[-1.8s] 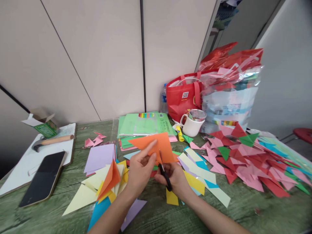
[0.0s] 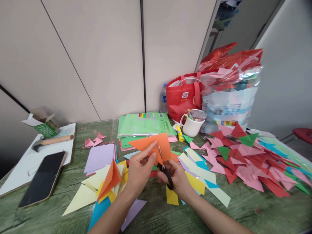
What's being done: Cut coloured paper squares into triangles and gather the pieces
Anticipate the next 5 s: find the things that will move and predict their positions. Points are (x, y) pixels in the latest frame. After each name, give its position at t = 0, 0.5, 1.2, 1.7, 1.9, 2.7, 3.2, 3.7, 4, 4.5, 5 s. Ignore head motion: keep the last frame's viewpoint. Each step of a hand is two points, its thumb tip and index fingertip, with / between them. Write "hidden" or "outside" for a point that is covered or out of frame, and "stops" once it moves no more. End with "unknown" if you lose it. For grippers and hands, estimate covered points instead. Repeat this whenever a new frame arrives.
black-handled scissors: (164, 168) (164, 168) (163, 169) (160, 171) (161, 174) (165, 174) (168, 173) stops
orange paper piece: (152, 145) (152, 145) (153, 147) (142, 142) (144, 144) (153, 148) (155, 152) (155, 153) (156, 153) (158, 155) (159, 155)
left hand: (155, 154)/(154, 142) (156, 154)/(156, 142) (149, 149)/(149, 139) (140, 143)/(136, 133) (142, 145)/(141, 135) (152, 150)/(152, 141) (156, 153)/(159, 146) (157, 155)/(160, 148) (158, 155)/(161, 148) (159, 156)/(162, 148) (161, 158)/(164, 149)
right hand: (154, 175)/(162, 170) (155, 174)/(164, 170) (154, 173)/(156, 164) (154, 177)/(161, 170) (156, 185)/(152, 162) (155, 176)/(155, 167) (156, 174)/(156, 165) (156, 173)/(157, 166) (155, 174)/(157, 167) (155, 175)/(159, 165) (155, 176)/(161, 166)

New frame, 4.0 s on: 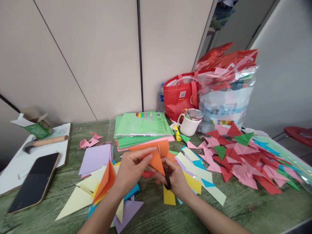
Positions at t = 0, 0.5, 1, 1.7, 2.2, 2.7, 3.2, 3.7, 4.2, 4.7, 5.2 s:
black-handled scissors: (166, 173) (166, 174) (167, 173) (173, 163) (162, 168) (164, 166) (166, 170) (157, 175) stops
orange paper piece: (153, 154) (155, 156) (156, 156) (141, 157) (128, 165) (116, 173) (104, 180) stops
creased orange paper piece: (171, 157) (171, 157) (171, 157) (171, 157) (171, 157) (151, 150) (143, 146) (139, 141) (142, 144) stops
small orange paper offcut: hidden hidden hidden (159, 156) (156, 154) (165, 160) (177, 170) stops
left hand: (154, 156)/(157, 149) (156, 157)/(159, 148) (157, 159)/(161, 149) (145, 157)/(151, 151) unknown
right hand: (152, 175)/(154, 168) (152, 176)/(156, 166) (152, 177)/(158, 167) (164, 158)/(167, 156) (162, 167)/(156, 161) (162, 162)/(161, 159) (161, 167)/(160, 163) (147, 184)/(148, 173) (149, 183)/(148, 173) (149, 184)/(148, 174) (148, 187)/(150, 176)

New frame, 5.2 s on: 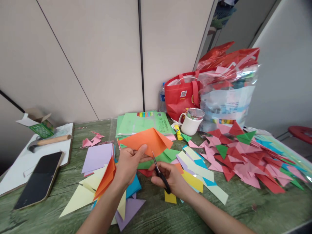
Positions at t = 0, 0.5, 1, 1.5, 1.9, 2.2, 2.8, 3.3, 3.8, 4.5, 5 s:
creased orange paper piece: (144, 141) (145, 140) (148, 142) (149, 143) (149, 143) (149, 143) (152, 141) (153, 144) (153, 144) (153, 145) (150, 145)
left hand: (151, 146)/(150, 157) (151, 146)/(150, 159) (153, 147)/(151, 159) (154, 149)/(153, 160) (155, 149)/(155, 161) (154, 148)/(154, 161) (154, 151)/(152, 138) (156, 153)/(155, 141) (157, 153)/(155, 141) (158, 155)/(156, 142) (148, 147)/(146, 135)
right hand: (150, 185)/(152, 174) (151, 178)/(152, 174) (150, 182)/(153, 172) (151, 180)/(155, 173) (151, 178)/(153, 172) (150, 178)/(153, 173) (149, 177)/(154, 171) (152, 178)/(158, 168) (152, 176)/(159, 171) (151, 175)/(160, 170) (150, 180)/(154, 171)

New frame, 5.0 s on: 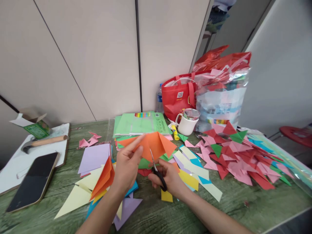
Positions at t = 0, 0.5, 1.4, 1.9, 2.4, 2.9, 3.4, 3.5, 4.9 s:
black-handled scissors: (156, 171) (155, 174) (163, 173) (164, 175) (164, 176) (165, 178) (165, 178) (166, 178) (167, 176)
creased orange paper piece: (146, 145) (144, 149) (155, 152) (155, 152) (156, 153) (156, 155) (157, 155) (157, 155) (159, 158)
left hand: (144, 147)/(142, 135) (144, 147)/(143, 136) (151, 151)/(151, 141) (153, 153)/(151, 141) (153, 153)/(152, 140) (152, 153)/(151, 142) (153, 153)/(152, 141) (154, 153)/(154, 141) (157, 155)/(157, 142)
right hand: (146, 179)/(151, 170) (148, 183)/(145, 158) (152, 179)/(153, 172) (149, 178)/(155, 173) (148, 176)/(155, 173) (148, 178)/(152, 168) (149, 178)/(155, 169) (149, 178)/(155, 169) (151, 175)/(156, 168)

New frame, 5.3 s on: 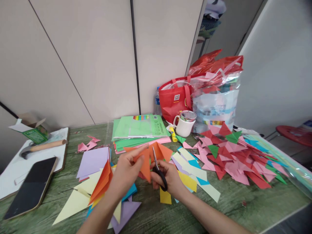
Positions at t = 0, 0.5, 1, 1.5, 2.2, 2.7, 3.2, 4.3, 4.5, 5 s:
black-handled scissors: (158, 170) (161, 166) (164, 164) (169, 163) (168, 163) (153, 178) stops
creased orange paper piece: (143, 159) (106, 186) (105, 195) stops
pointed orange paper piece: (162, 153) (142, 174) (148, 174) (146, 150) (152, 152) (138, 140) (144, 143) stops
left hand: (145, 157)/(149, 145) (96, 179)/(106, 162) (139, 171)/(144, 167) (145, 154)/(143, 159) (149, 156)/(152, 147) (141, 149)/(134, 137) (147, 154)/(140, 140) (148, 155)/(142, 141) stops
right hand: (148, 176)/(151, 171) (151, 167)/(154, 162) (156, 159)/(160, 154) (160, 157)/(164, 152) (157, 160)/(161, 156) (143, 194)/(144, 177) (146, 190)/(147, 177) (146, 193)/(145, 175) (145, 192)/(146, 176) (145, 190)/(147, 177)

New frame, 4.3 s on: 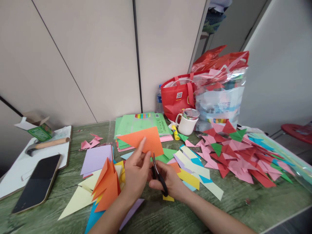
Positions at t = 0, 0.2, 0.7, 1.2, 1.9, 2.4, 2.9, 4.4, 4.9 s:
pointed orange paper piece: (147, 141) (147, 141) (147, 141) (147, 141) (151, 143) (150, 143) (149, 143) (153, 147) (153, 146)
left hand: (151, 153)/(144, 138) (151, 153)/(145, 138) (151, 153)/(145, 138) (151, 154)/(146, 139) (154, 156)/(149, 142) (155, 156)/(150, 143) (151, 152)/(149, 140) (156, 156)/(153, 144) (156, 156)/(153, 143)
right hand: (150, 190)/(148, 172) (149, 189)/(149, 173) (148, 187)/(150, 175) (147, 184)/(151, 176) (147, 184)/(155, 173) (149, 181)/(160, 173) (147, 183)/(153, 172) (148, 180)/(157, 175) (148, 177)/(155, 173)

